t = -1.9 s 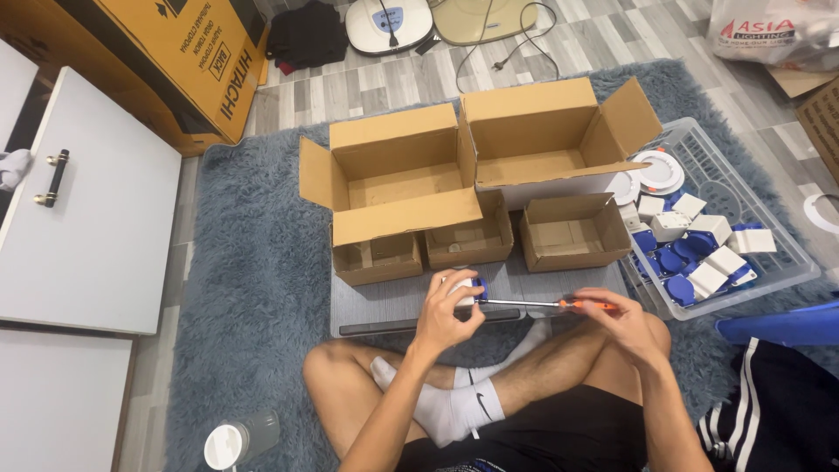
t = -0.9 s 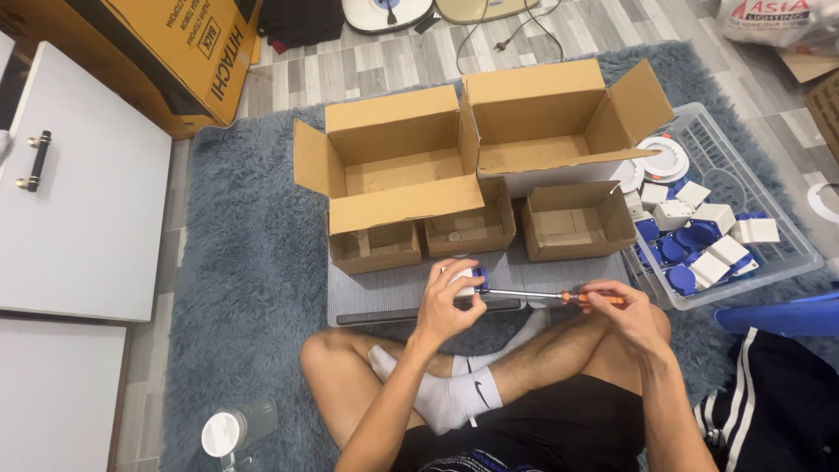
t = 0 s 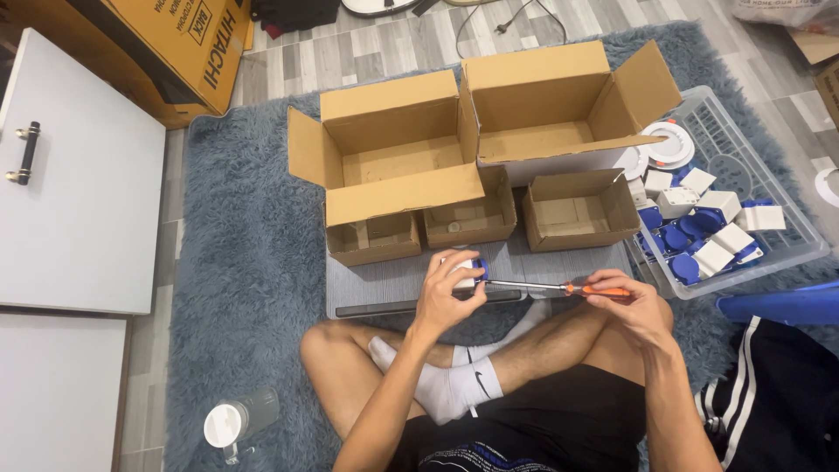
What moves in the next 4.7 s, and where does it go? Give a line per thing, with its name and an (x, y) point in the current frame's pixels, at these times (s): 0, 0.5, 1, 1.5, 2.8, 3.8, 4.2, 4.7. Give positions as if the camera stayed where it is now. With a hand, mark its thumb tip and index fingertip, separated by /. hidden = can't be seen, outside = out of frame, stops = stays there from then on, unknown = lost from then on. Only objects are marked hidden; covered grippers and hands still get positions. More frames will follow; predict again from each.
orange-handled screwdriver: (557, 287) (558, 291) (562, 289) (578, 278) (578, 278) (562, 281) (561, 282) (559, 287)
left hand: (481, 285)/(484, 272) (477, 288)/(484, 272) (480, 284)/(483, 272) (431, 254)/(434, 251) (484, 294)/(473, 259) (479, 288)/(479, 271) stops
right hand: (587, 299)/(592, 286) (597, 282)/(586, 273) (599, 295)/(596, 287) (614, 291)/(611, 280) (636, 277)/(635, 269) (614, 277)/(615, 270) (612, 275)/(613, 268) (599, 277)/(596, 281)

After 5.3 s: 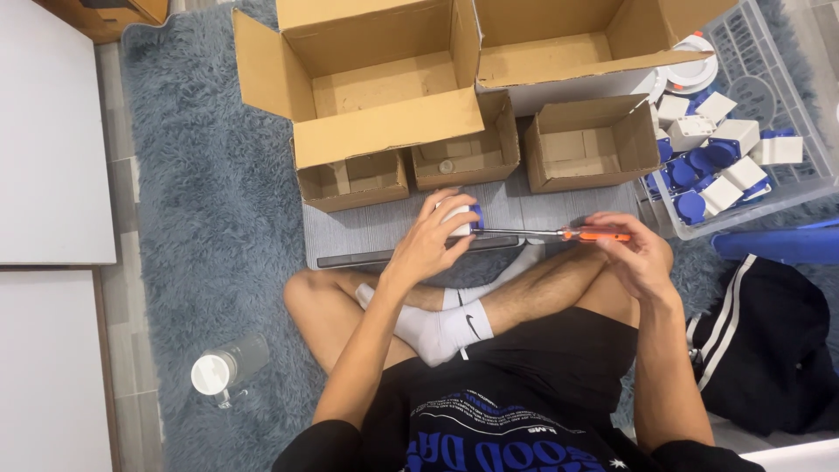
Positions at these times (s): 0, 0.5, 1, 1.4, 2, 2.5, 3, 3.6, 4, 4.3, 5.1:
right hand: (597, 233)/(594, 223) (587, 239)/(590, 227) (595, 227)/(584, 226) (588, 241)/(592, 225) (591, 238)/(592, 224) (593, 231)/(587, 229) (586, 245)/(593, 224) (587, 240)/(593, 229) (592, 227)/(578, 227) (589, 237)/(590, 229) (590, 238)/(593, 228)

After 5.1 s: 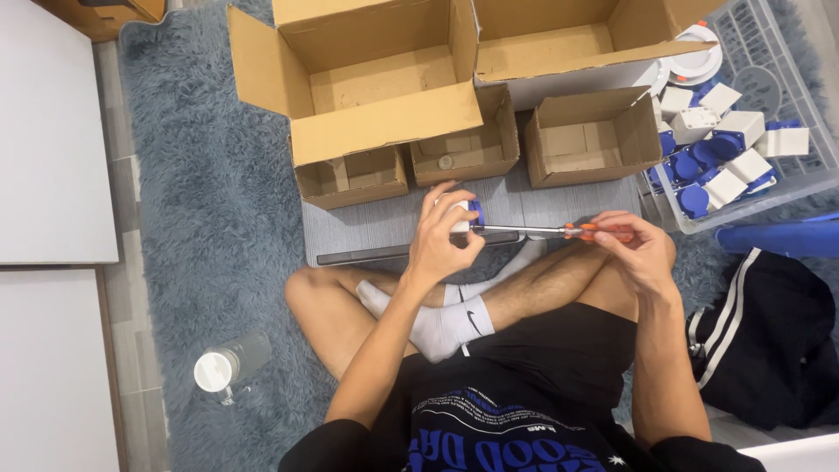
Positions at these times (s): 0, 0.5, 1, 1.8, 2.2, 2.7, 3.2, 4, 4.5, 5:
orange-handled screwdriver: (557, 229) (558, 230) (557, 230) (555, 230) (559, 232) (561, 233) (573, 231) (577, 218) (553, 217) (552, 213)
left hand: (470, 232)/(474, 218) (470, 231)/(475, 217) (471, 231)/(476, 217) (472, 236)/(477, 222) (474, 236)/(477, 222) (476, 236)/(477, 223) (482, 233)/(484, 224) (373, 184)/(363, 183) (479, 242)/(480, 197) (483, 239)/(486, 197)
right hand: (591, 234)/(594, 224) (594, 225)/(593, 218) (595, 222)/(591, 215) (596, 229)/(594, 221) (597, 231)/(591, 218) (598, 238)/(598, 226) (614, 238)/(615, 229) (615, 224)/(619, 215) (580, 232)/(585, 211) (569, 223)/(574, 206)

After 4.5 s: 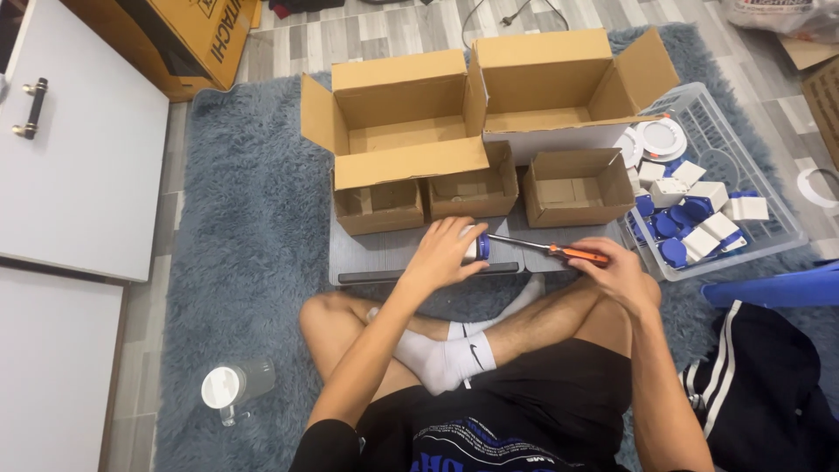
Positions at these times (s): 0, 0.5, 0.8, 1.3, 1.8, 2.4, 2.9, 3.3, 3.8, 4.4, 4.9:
orange-handled screwdriver: (547, 248) (546, 244) (545, 243) (550, 241) (550, 241) (550, 241) (550, 241) (548, 242) (554, 252) (521, 245) (526, 244)
blue socket front with flip lid: (482, 245) (479, 239) (474, 238) (483, 242) (482, 246) (443, 219) (420, 224) (417, 224) (421, 224) (445, 230) (450, 230)
thin black gasket: hidden hidden hidden hidden hidden (522, 236) (573, 190) (558, 189) stops
left hand: (483, 266)/(485, 227) (487, 259)/(490, 223) (484, 255)/(478, 226) (495, 261)/(477, 240) (486, 259)/(492, 234) (443, 238)/(448, 212) (398, 226)/(411, 204) (390, 219)/(414, 201) (395, 217)/(420, 201) (422, 219)/(447, 208) (427, 217)/(452, 208)
right hand: (571, 262)/(574, 244) (561, 254)/(564, 239) (531, 254)/(530, 243) (505, 242)/(496, 226) (499, 245)/(497, 232) (528, 237)/(529, 231) (595, 195)/(603, 181) (508, 251)/(507, 239) (537, 250)/(529, 244) (508, 246)/(499, 237) (519, 245)/(501, 236)

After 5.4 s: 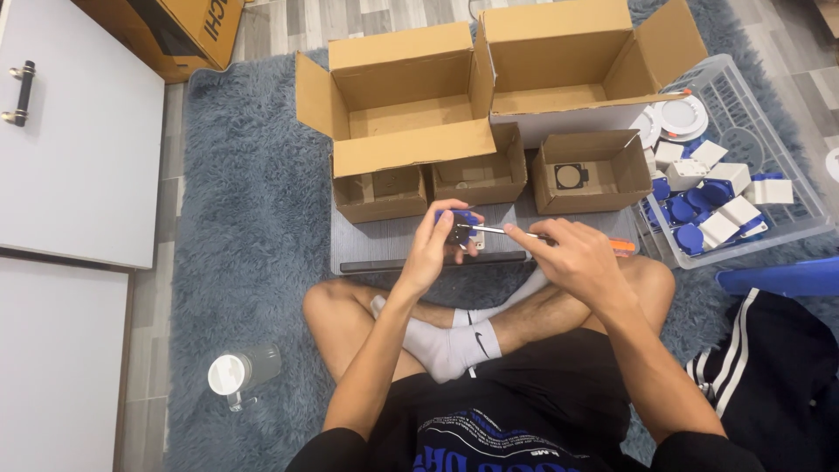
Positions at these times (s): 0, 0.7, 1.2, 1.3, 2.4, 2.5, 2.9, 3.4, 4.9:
orange-handled screwdriver: (548, 237) (541, 244) (540, 247) (542, 246) (550, 238) (550, 237) (534, 253) (533, 247) (539, 250)
blue socket front with flip lid: (455, 227) (455, 227) (454, 232) (455, 232) (458, 229) (457, 228) (457, 230) (441, 220) (444, 209)
left hand: (445, 212)/(464, 207) (449, 209)/(465, 213) (438, 217)/(456, 216) (438, 216)/(456, 215) (441, 210)/(460, 215) (440, 209)/(460, 215) (438, 212)/(456, 212) (415, 205)/(438, 202) (441, 210)/(438, 192)
right hand: (533, 238)/(511, 231) (521, 241)/(504, 237) (515, 244)/(506, 238) (518, 243)/(510, 237) (518, 232)/(504, 228) (521, 232)/(504, 227) (506, 247)/(493, 242) (509, 243)/(502, 240) (508, 247)/(508, 242)

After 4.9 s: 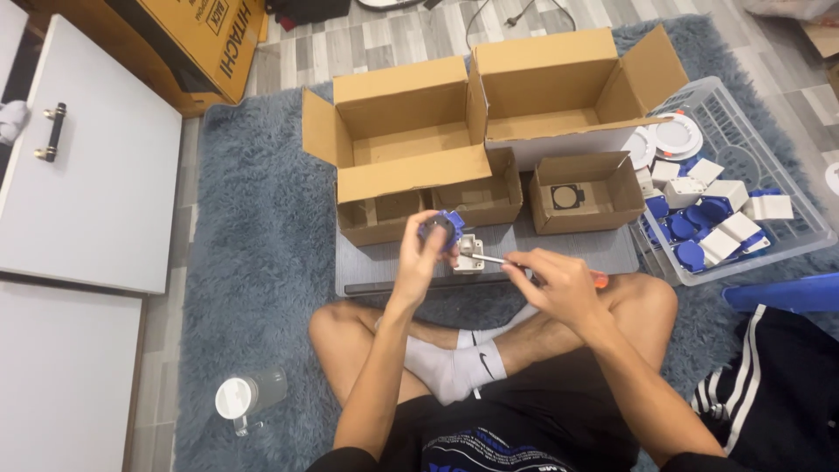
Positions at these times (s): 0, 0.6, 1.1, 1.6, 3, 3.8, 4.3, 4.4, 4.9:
orange-handled screwdriver: (535, 267) (509, 291) (503, 293) (531, 278) (541, 284) (553, 279) (552, 284) (549, 280) (539, 276)
blue socket front with flip lid: (443, 229) (471, 253) (472, 263) (474, 273) (475, 266) (484, 261) (481, 258) (482, 260) (426, 243)
left hand: (440, 231)/(438, 214) (456, 240)/(484, 246) (461, 253)/(479, 246) (455, 247)/(479, 260) (489, 288)/(476, 239) (484, 282)/(477, 246) (474, 266)/(476, 232) (477, 271)/(473, 234) (451, 257)/(428, 217)
right hand: (506, 265)/(506, 260) (478, 278)/(488, 242) (475, 279)/(477, 252) (500, 274)/(501, 249) (506, 270)/(498, 241) (510, 266)/(503, 242) (502, 268)/(502, 253) (501, 268)/(501, 250) (502, 264)/(502, 244)

